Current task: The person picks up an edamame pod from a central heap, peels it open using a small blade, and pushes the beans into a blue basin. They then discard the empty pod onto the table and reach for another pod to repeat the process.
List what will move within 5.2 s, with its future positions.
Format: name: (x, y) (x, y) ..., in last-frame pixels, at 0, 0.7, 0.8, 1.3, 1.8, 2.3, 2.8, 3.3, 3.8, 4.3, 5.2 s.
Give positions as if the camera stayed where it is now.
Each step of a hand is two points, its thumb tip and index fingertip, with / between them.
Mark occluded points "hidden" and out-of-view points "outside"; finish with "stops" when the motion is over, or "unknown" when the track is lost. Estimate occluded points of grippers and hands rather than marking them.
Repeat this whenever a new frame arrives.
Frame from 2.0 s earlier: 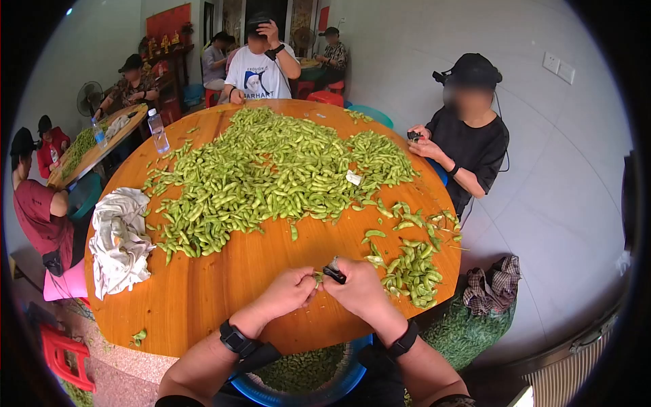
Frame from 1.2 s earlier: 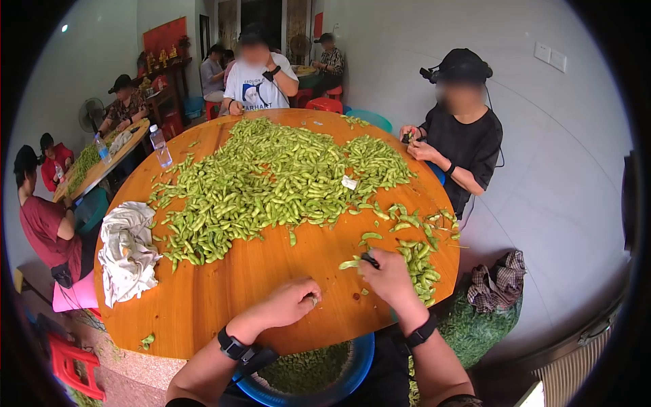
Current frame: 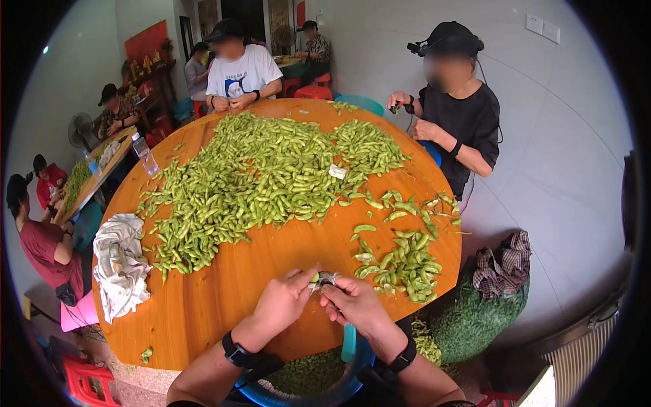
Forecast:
small knife with teal handle: (346, 324) (345, 322) (347, 319) (337, 322) (342, 310) (387, 312) (391, 315) (353, 314) (350, 321) stops
green edamame pod: (314, 278) (311, 279) (311, 278) (300, 283) (313, 261) (357, 269) hidden hidden hidden hidden hidden
left hand: (307, 288)/(317, 266) (307, 286)/(320, 270) (306, 281)/(319, 269) (299, 274)/(306, 273) (308, 283)/(316, 280) (291, 234)/(291, 235) (298, 196)/(300, 193) (310, 279)/(323, 261) (317, 283)/(328, 265) (312, 265)/(318, 265) (310, 280)/(314, 256)
right hand: (324, 287)/(324, 300) (323, 282)/(321, 290) (324, 281)/(320, 285) (312, 284)/(307, 291) (331, 262)/(326, 264) (375, 275)/(370, 282) (377, 276)/(376, 286) (330, 280)/(327, 285) (333, 279)/(330, 286) (330, 277)/(326, 280) (320, 279)/(319, 285)

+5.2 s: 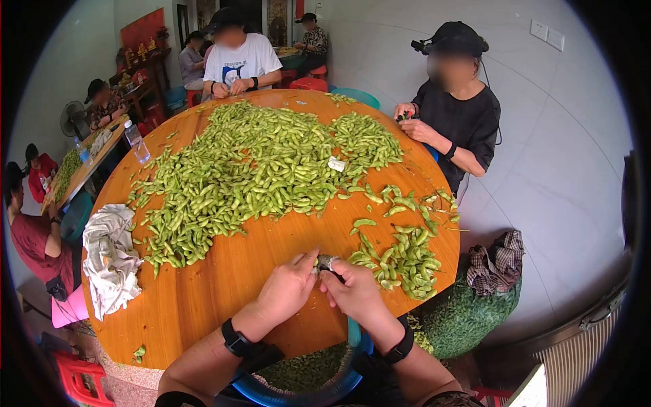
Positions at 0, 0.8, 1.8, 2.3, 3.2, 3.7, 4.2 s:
small knife with teal handle: (352, 317) (358, 312) (399, 315) (400, 313) (354, 322) (349, 324) (356, 326)
left hand: (310, 275)/(315, 250) (317, 269)/(327, 259) (312, 200)/(316, 196) (301, 216)/(307, 210) (306, 281)/(318, 257) (308, 286)/(315, 260) (309, 276)/(314, 276)
right hand: (322, 275)/(321, 281) (328, 273)/(324, 277) (385, 270)/(385, 281) (383, 273)/(382, 278) (325, 282)/(322, 291) (321, 285)/(318, 292) (328, 285)/(321, 285)

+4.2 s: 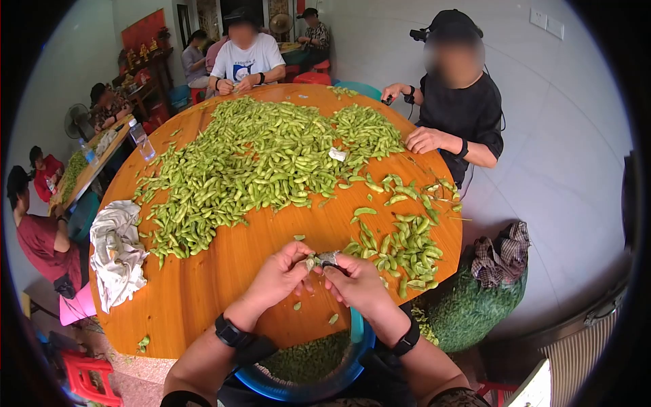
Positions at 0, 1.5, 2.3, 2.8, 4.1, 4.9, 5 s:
small knife with teal handle: (354, 313) (404, 298) (391, 297) (358, 310) (347, 316) (381, 260) (382, 259)
green edamame pod: hidden hidden (328, 200) (318, 258) (311, 263) hidden hidden
left hand: (308, 264)/(313, 264) (316, 196)/(322, 188) (319, 200)/(326, 195) (308, 271)/(321, 246) (309, 268)/(317, 245) (318, 206)/(318, 201) (320, 201)/(320, 198)
right hand: (327, 272)/(319, 272) (386, 259)/(386, 266) (371, 259)/(363, 255) (328, 269)/(328, 280) (320, 272)/(318, 270) (379, 262)/(380, 261) (379, 262)/(384, 263)

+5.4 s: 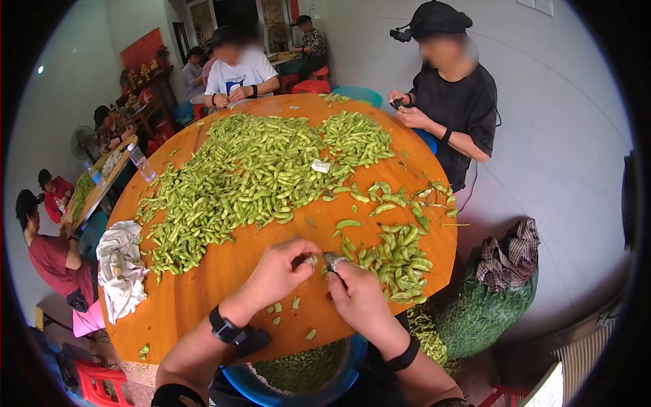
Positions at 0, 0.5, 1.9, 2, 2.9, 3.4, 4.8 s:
small knife with teal handle: (336, 271) (328, 335) (324, 324) (328, 317) (368, 327) (367, 327) (322, 334)
green edamame pod: (310, 260) (275, 269) (292, 274) (301, 265) hidden hidden hidden
left hand: (311, 263)/(314, 254) (273, 271)/(280, 263) (287, 284)/(293, 268) (279, 281)/(285, 266) (304, 371)/(317, 361) (246, 213)/(250, 203) (288, 293)/(291, 277)
right hand: (332, 278)/(338, 277) (300, 292)/(297, 295) (303, 278)/(296, 277) (311, 272)/(304, 269) (351, 288)/(345, 289) (351, 289)/(351, 297) (302, 295)/(298, 299)

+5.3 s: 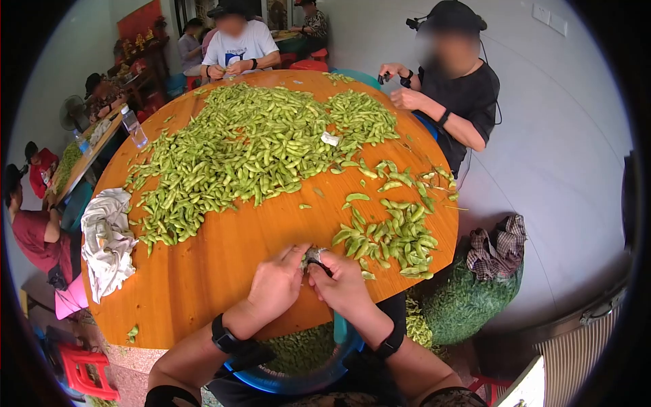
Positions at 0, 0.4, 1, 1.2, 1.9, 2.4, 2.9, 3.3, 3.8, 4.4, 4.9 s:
small knife with teal handle: (338, 313) (340, 310) (339, 308) (337, 308) (334, 310) (331, 308) (329, 310) (335, 306) (339, 305) (372, 282) (345, 284)
left hand: (299, 269)/(306, 246) (295, 266)/(310, 244) (303, 258)/(309, 244) (300, 260)/(308, 247) (298, 262)/(301, 252) (298, 261)/(300, 246) (293, 261)/(296, 248) (297, 253)/(307, 245) (288, 262)/(290, 254) (261, 200)/(254, 198) (290, 240)/(291, 228)
right hand: (311, 266)/(307, 268) (314, 266)/(310, 266) (316, 260)/(309, 260) (314, 261)/(307, 257) (312, 265)/(307, 266) (312, 262)/(309, 266) (310, 264)/(304, 263) (316, 260)/(311, 261) (320, 261)/(315, 258) (362, 234)/(356, 237) (318, 245)/(315, 250)

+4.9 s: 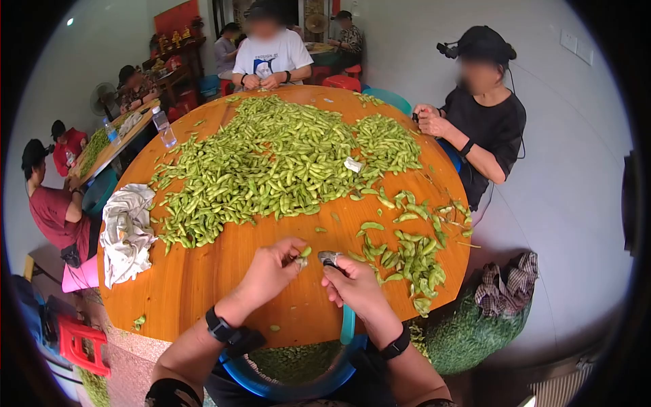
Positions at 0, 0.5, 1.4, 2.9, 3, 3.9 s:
small knife with teal handle: (347, 309) (328, 318) (331, 318) (327, 325) (327, 326) (334, 326)
green edamame pod: (305, 252) (307, 263) (306, 264) (312, 260) (312, 260) (313, 265)
left hand: (302, 261)/(304, 250) (301, 274)/(309, 257) (301, 268)/(313, 263) (303, 269)/(308, 259) (304, 270)/(308, 259) (303, 275)/(307, 274)
right hand: (326, 270)/(323, 274) (313, 274)/(310, 284) (315, 273)/(310, 277) (316, 277)/(310, 276) (316, 278)/(310, 276) (325, 279)/(318, 276)

